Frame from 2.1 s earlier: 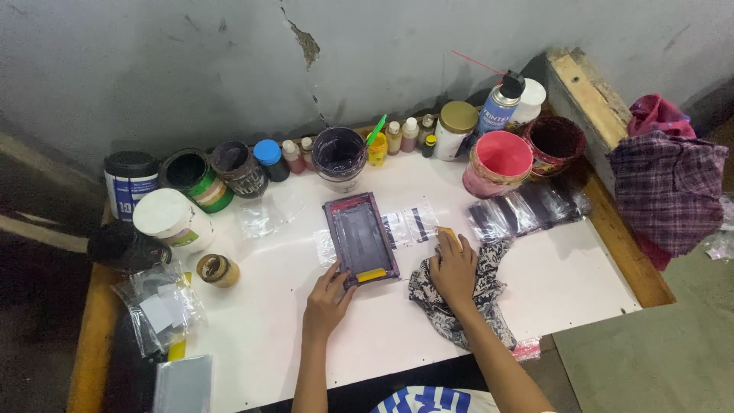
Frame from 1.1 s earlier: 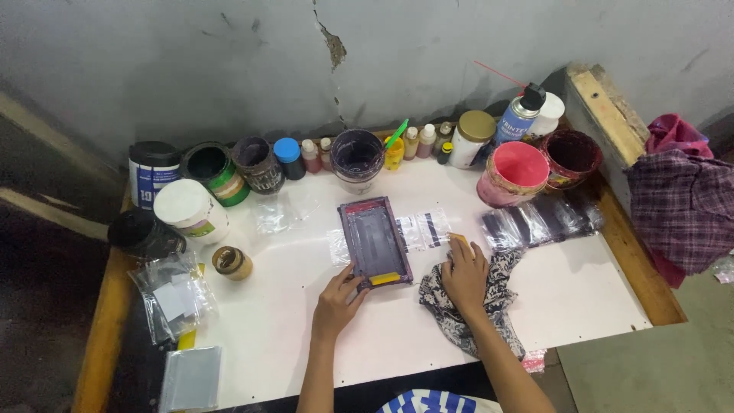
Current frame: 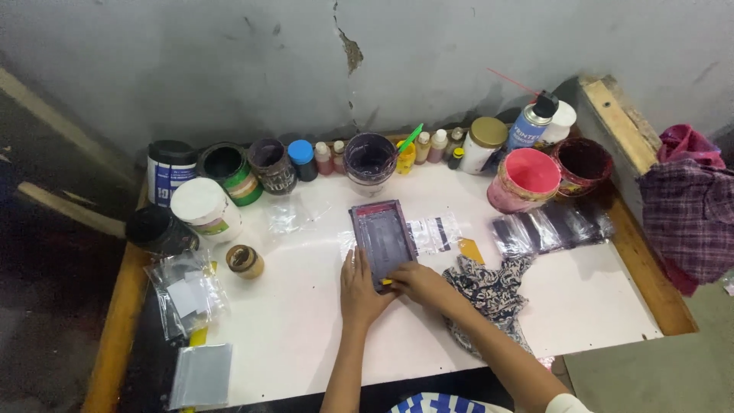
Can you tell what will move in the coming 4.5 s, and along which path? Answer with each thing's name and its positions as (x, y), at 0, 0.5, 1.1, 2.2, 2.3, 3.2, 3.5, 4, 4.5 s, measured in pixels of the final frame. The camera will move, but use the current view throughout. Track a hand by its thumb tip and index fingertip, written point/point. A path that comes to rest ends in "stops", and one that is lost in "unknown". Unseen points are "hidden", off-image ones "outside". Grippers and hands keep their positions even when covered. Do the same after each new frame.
yellow squeegee: (395, 280) (393, 270) (388, 226) (394, 262) (390, 241) (385, 266) (389, 241) (386, 229) (392, 260)
right hand: (393, 287)/(389, 282) (388, 272)/(388, 271) (385, 227)/(381, 223) (395, 265)/(389, 263) (392, 246)/(386, 243) (393, 286)/(381, 271) (387, 244)/(389, 248) (390, 238)/(382, 232) (400, 289)/(388, 262)

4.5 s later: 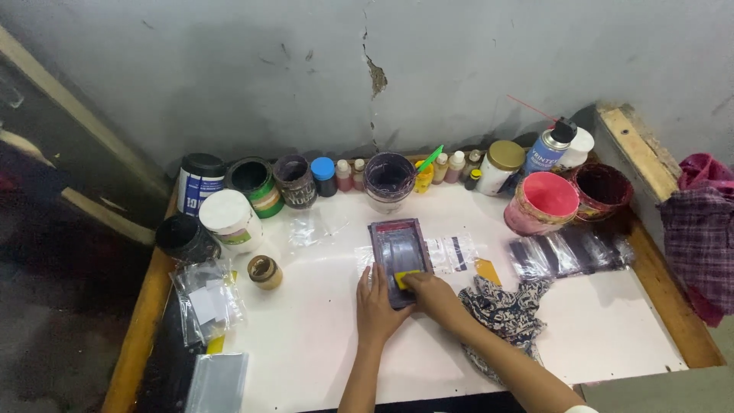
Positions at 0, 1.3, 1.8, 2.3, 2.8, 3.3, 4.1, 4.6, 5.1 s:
yellow squeegee: (407, 279) (411, 299) (412, 282) (401, 240) (402, 271) (401, 249) (398, 273) (417, 277) (400, 233)
right hand: (414, 309)/(402, 281) (411, 307)/(407, 302) (410, 285)/(406, 285) (400, 241)/(395, 238) (403, 281)/(398, 278) (400, 252)/(395, 249) (405, 282)/(392, 274) (417, 278)/(408, 279) (400, 239)/(392, 237)

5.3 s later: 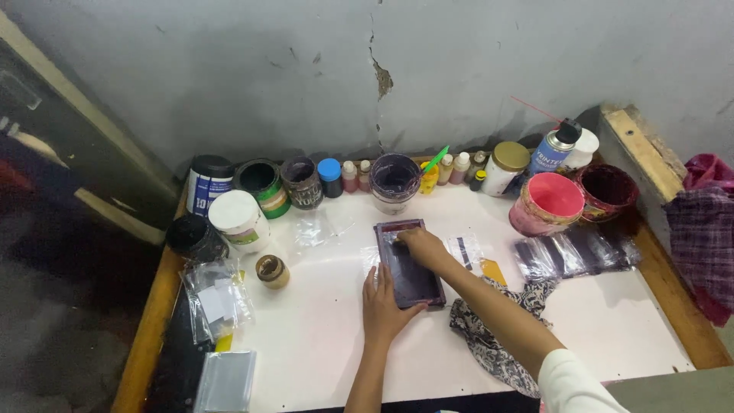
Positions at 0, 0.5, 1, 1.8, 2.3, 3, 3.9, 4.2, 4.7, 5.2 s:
yellow squeegee: (405, 237) (408, 269) (413, 288) (403, 248) (409, 279) (411, 282) (400, 251) (404, 273) (406, 267) (401, 241)
left hand: (426, 303)/(384, 262) (426, 304)/(384, 263) (422, 305)/(387, 266) (425, 306)/(386, 265) (420, 304)/(384, 264) (385, 265)/(384, 245) stops
right hand: (408, 243)/(401, 243) (412, 273)/(405, 269) (415, 308)/(411, 288) (405, 251)/(399, 248) (417, 298)/(403, 278) (412, 287)/(403, 283) (406, 256)/(397, 253) (410, 281)/(400, 275) (412, 275)/(405, 276) (404, 246)/(399, 245)

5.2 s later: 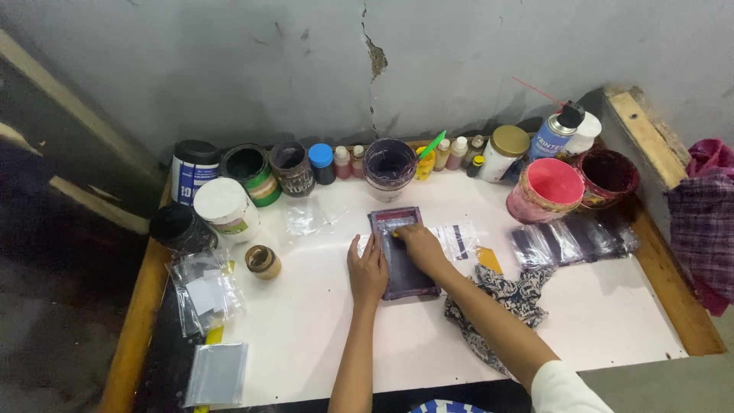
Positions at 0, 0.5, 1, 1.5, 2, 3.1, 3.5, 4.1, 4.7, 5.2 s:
small purple screen-printing frame: (404, 254) (404, 254) (404, 254) (403, 251) (404, 251) (404, 246) (382, 247) (387, 252) stops
yellow squeegee: (401, 233) (407, 265) (413, 285) (422, 288) stops
left hand: (380, 253)/(380, 235) (380, 252)/(379, 235) (379, 252)/(379, 235) (380, 252)/(373, 239) (388, 266)/(375, 260) (380, 263)/(374, 257) (359, 266)/(352, 258) (365, 269)/(361, 264) (366, 275)/(349, 265) (366, 277)/(356, 264)
right hand: (402, 234)/(397, 234) (409, 268)/(399, 265) (413, 289)/(407, 287) (435, 274)/(431, 257) (476, 260)/(477, 247) (476, 261)/(476, 250) (475, 262)/(481, 245) (479, 261)/(494, 242) (482, 258)/(492, 243) (477, 265)/(482, 254)

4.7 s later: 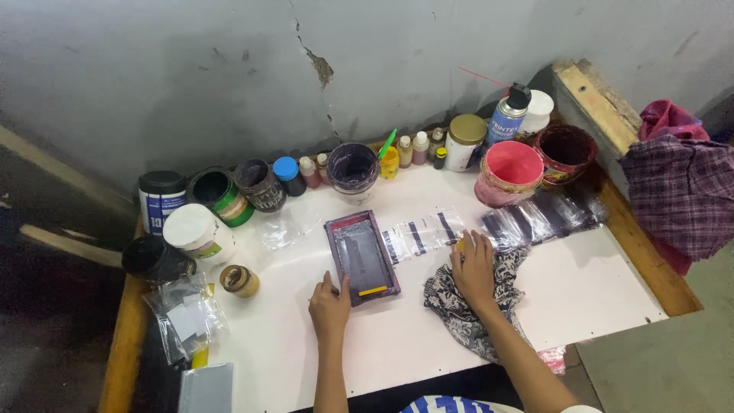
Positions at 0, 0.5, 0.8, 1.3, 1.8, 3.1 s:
yellow squeegee: (373, 290) (373, 290) (373, 290) (352, 301) (351, 294) (342, 273)
left hand: (345, 281)/(328, 275) (345, 284)/(335, 272) (346, 299)/(332, 267) (383, 302)/(336, 262) stops
right hand: (456, 250)/(464, 233) (452, 258)/(456, 246) (449, 259)/(450, 247) (373, 297)/(367, 282) (368, 292)/(368, 289) (366, 271)/(357, 267)

